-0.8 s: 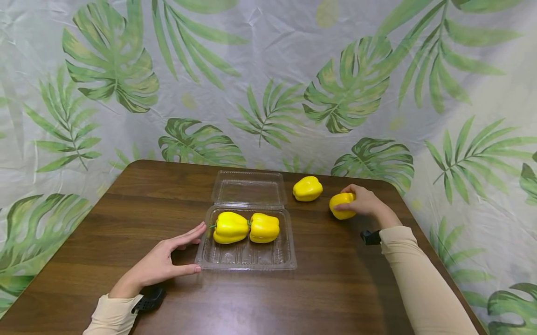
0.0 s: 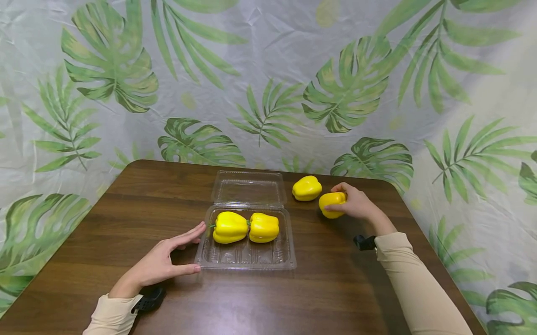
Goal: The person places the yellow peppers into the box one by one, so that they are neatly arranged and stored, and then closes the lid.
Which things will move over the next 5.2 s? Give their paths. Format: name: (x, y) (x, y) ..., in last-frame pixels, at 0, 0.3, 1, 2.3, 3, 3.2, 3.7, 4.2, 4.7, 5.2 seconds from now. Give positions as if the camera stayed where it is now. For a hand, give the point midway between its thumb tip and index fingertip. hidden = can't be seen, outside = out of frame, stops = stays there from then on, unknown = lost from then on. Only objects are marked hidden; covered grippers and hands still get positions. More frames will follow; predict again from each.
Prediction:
yellow bell pepper: (332, 205) (332, 207) (333, 208) (330, 205) (322, 207) (319, 208) (314, 209) (306, 210) (299, 213) (290, 214)
right hand: (332, 199) (330, 200) (330, 202) (329, 199) (321, 202) (318, 203) (312, 204) (305, 207) (296, 208) (287, 211)

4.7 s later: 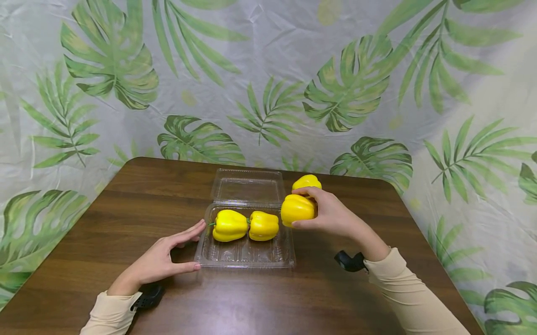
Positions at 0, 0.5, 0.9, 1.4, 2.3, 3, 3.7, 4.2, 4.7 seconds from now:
yellow bell pepper: (299, 211) (290, 213) (283, 215) (273, 219) (260, 226) (251, 231) (240, 239) (233, 244) (229, 244)
right hand: (297, 207) (287, 209) (279, 213) (270, 217) (258, 223) (250, 227) (239, 236) (233, 240) (229, 241)

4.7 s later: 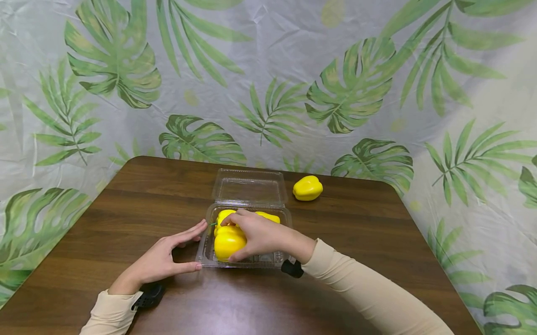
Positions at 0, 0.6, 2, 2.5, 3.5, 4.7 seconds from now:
right hand: (230, 242) (227, 242) (230, 243) (226, 243) (251, 215) (308, 183)

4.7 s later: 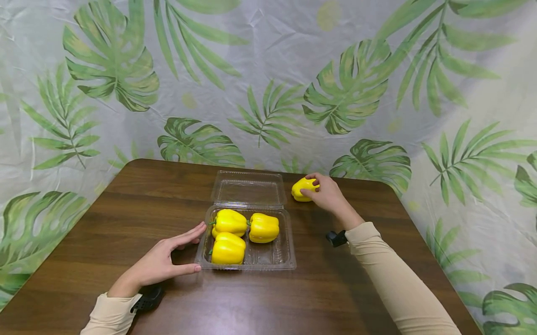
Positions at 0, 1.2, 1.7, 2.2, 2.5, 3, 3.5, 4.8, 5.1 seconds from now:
yellow bell pepper: (305, 190) (309, 188) (308, 188) (306, 191) (306, 191) (302, 191) (301, 192) (307, 200) (309, 201)

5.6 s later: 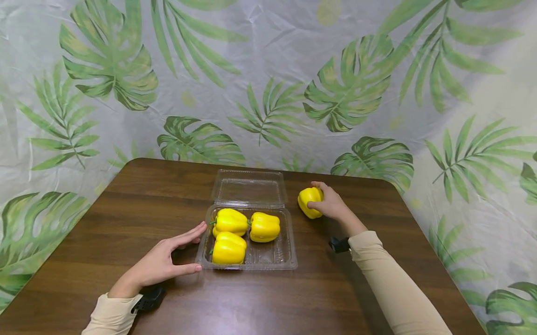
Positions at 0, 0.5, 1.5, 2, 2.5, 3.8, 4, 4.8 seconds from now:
yellow bell pepper: (311, 203) (312, 202) (312, 202) (312, 203) (313, 210) (309, 218) (307, 219) (299, 224)
right hand: (313, 192) (315, 193) (316, 194) (316, 196) (316, 203) (309, 213) (307, 214) (298, 219)

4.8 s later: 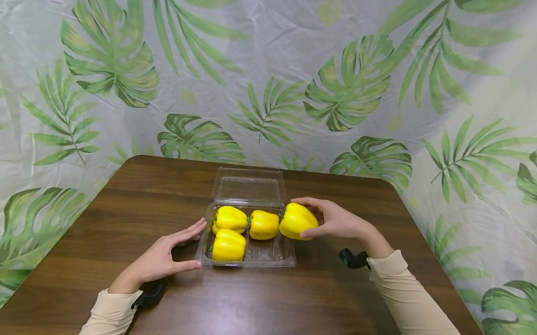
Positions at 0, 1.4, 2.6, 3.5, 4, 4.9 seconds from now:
yellow bell pepper: (299, 221) (281, 232) (270, 243) stops
right hand: (298, 217) (281, 228) (267, 240) stops

